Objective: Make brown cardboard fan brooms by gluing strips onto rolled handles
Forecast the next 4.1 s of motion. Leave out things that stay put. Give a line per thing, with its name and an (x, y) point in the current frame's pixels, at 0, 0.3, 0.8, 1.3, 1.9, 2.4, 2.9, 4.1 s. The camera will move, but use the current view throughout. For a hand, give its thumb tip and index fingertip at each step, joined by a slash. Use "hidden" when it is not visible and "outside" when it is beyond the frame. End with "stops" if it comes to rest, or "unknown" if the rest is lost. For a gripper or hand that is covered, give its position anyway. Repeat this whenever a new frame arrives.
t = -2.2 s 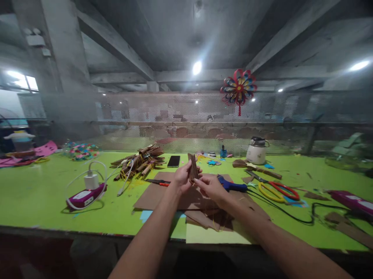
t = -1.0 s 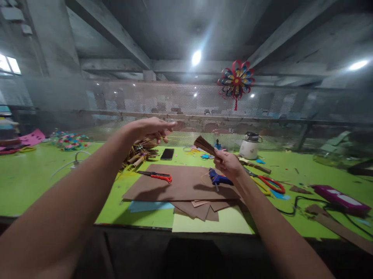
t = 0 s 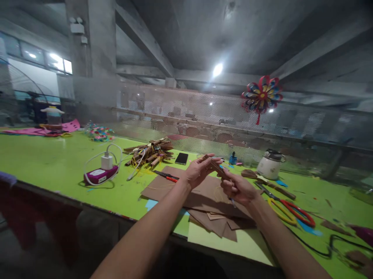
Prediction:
folded brown cardboard strip: (220, 170) (214, 171) (203, 166) (202, 166) (192, 167) (191, 172) (187, 170) (192, 175)
yellow string: hidden hidden (214, 180) (211, 189) (203, 188) (201, 193) (210, 197) (203, 196)
left hand: (211, 160)/(215, 156) (204, 161)/(208, 159) (193, 153)/(197, 157) (191, 153)/(195, 156) (185, 159)/(187, 158) (184, 161)/(185, 163) (180, 159)/(181, 160) (186, 161)/(187, 165)
right hand: (224, 170)/(220, 175) (221, 172)/(217, 178) (218, 176)/(214, 184) (213, 183)/(213, 189) (211, 184)/(209, 191) (203, 188)/(203, 197) (216, 187)/(220, 198) (204, 189)/(204, 201)

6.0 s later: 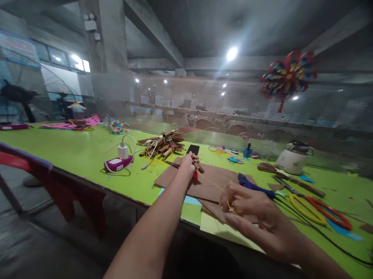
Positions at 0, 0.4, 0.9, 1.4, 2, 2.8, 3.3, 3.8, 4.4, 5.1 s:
folded brown cardboard strip: (198, 166) (206, 165) (218, 174) (223, 176) (229, 181) (224, 178) (208, 143) (202, 146) (199, 147) (201, 144)
yellow string: (220, 191) (223, 185) (215, 186) (227, 190) (242, 199) (266, 168) (212, 184) (223, 198) (214, 192) (218, 192)
left hand: (194, 151)/(196, 151) (204, 141)/(217, 149) (226, 167)/(229, 148) (236, 168)/(237, 160) (245, 174)/(243, 178) (247, 173)/(247, 177) (213, 127)/(219, 127) (201, 133)/(204, 133) (196, 137)/(201, 136) (196, 131)/(203, 127)
right hand: (235, 216)/(246, 234) (281, 153)/(279, 155) (223, 157)/(220, 159) (238, 151)/(238, 155) (253, 145)/(257, 149) (295, 144)/(301, 150) (250, 159)/(259, 163) (218, 170)/(211, 176) (210, 172)/(206, 178) (215, 170)/(213, 176)

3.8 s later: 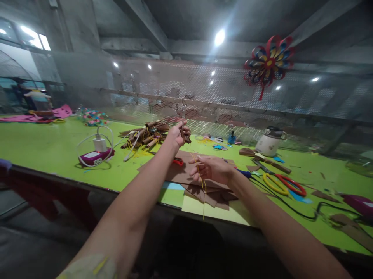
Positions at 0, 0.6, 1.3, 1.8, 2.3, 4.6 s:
folded brown cardboard strip: (184, 135) (181, 136) (181, 133) (179, 136) (173, 137) (178, 142)
yellow string: (202, 182) (195, 178) (198, 178) (197, 176) (197, 164) (168, 186)
left hand: (182, 122)/(186, 122) (178, 126)/(182, 125) (176, 119)/(183, 115) (174, 126)/(173, 126) (168, 126)/(167, 127) (183, 127)/(184, 130)
right hand: (197, 157)/(191, 163) (190, 159)/(187, 166) (195, 158)/(195, 163) (193, 159)/(195, 166) (202, 174)/(200, 176) unknown

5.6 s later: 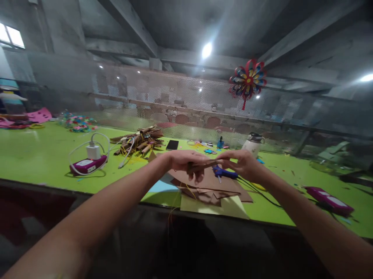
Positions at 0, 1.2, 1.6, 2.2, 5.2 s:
folded brown cardboard strip: (197, 167) (191, 156) (185, 161) hidden hidden
yellow string: (178, 198) (158, 191) (164, 194) hidden hidden
large brown cardboard sheet: (195, 172) (192, 166) (190, 170) (186, 172) (186, 172)
left hand: (209, 159)/(214, 170) (200, 160)/(198, 164) (192, 163)/(187, 163) unknown
right hand: (219, 163)/(215, 163) (200, 155)/(202, 162) (206, 166)/(205, 167) (191, 201)/(186, 196) (257, 202)/(254, 202)

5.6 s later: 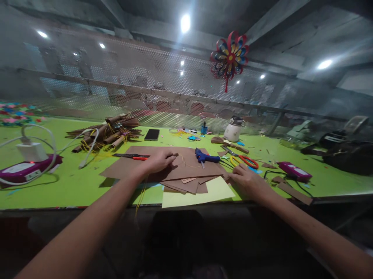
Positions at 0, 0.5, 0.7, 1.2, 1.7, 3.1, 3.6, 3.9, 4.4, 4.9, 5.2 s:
folded brown cardboard strip: (170, 157) (169, 158) (170, 158) (170, 158) (169, 157) (168, 158) (171, 158) (165, 154) (167, 152) (160, 140) (159, 143)
small brown cardboard piece: (227, 176) (230, 176) (237, 180) (232, 180) (227, 183) (220, 171) (204, 164) (195, 160) (184, 170) (177, 174) (177, 167)
pale yellow paper sheet: (198, 194) (198, 194) (198, 194) (198, 194) (196, 187) (191, 180) (189, 207) stops
left hand: (176, 158)/(173, 164) (175, 159)/(175, 162) (175, 160)/(175, 162) (176, 159)/(173, 165) (175, 158)/(172, 164) (176, 160)/(173, 165) (176, 161)/(173, 165) (172, 155)/(173, 158) (172, 151)/(174, 153) (169, 142)/(170, 145) (166, 143)/(166, 147)
right hand: (232, 179)/(229, 181) (242, 179)/(239, 184) (255, 184)/(250, 186) (241, 188)/(232, 187) (226, 183)/(217, 181) (221, 167)/(218, 171) unknown

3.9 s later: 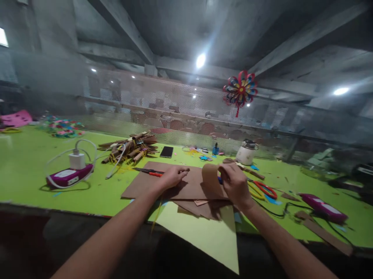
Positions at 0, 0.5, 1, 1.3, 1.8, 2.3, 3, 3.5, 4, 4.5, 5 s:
folded brown cardboard strip: (182, 171) (184, 170) (180, 158) (178, 161) (182, 169) (185, 169) (191, 174) (193, 180) (193, 183) (193, 187) (193, 187)
yellow string: (157, 213) (157, 215) (160, 208) (160, 211) (159, 214) (160, 211) (163, 203) (159, 213) (157, 216) (156, 219) (155, 220)
small brown cardboard piece: (212, 181) (200, 189) (195, 193) (193, 185) (195, 188) (198, 189) (206, 189) stops
blue hot glue gun: (220, 178) (220, 178) (220, 178) (220, 178) (220, 178) (220, 178) (215, 177) (235, 164) (222, 174) (218, 178) (216, 179)
left hand: (189, 173)/(188, 176) (189, 169)/(190, 171) (187, 160)/(188, 163) (184, 161)/(183, 165) (187, 171)/(188, 173) (190, 171)/(190, 174) (196, 178)/(195, 182) (195, 184)/(194, 184) unknown
right hand: (224, 173)/(217, 169) (217, 202)/(209, 202) (207, 207)/(200, 203) (207, 199)/(199, 192) (214, 207)/(201, 204) (222, 198)/(212, 197) (223, 183)/(219, 179) (232, 168)/(226, 167) (224, 173)/(222, 185) (220, 177)/(221, 189) (218, 177)/(221, 190)

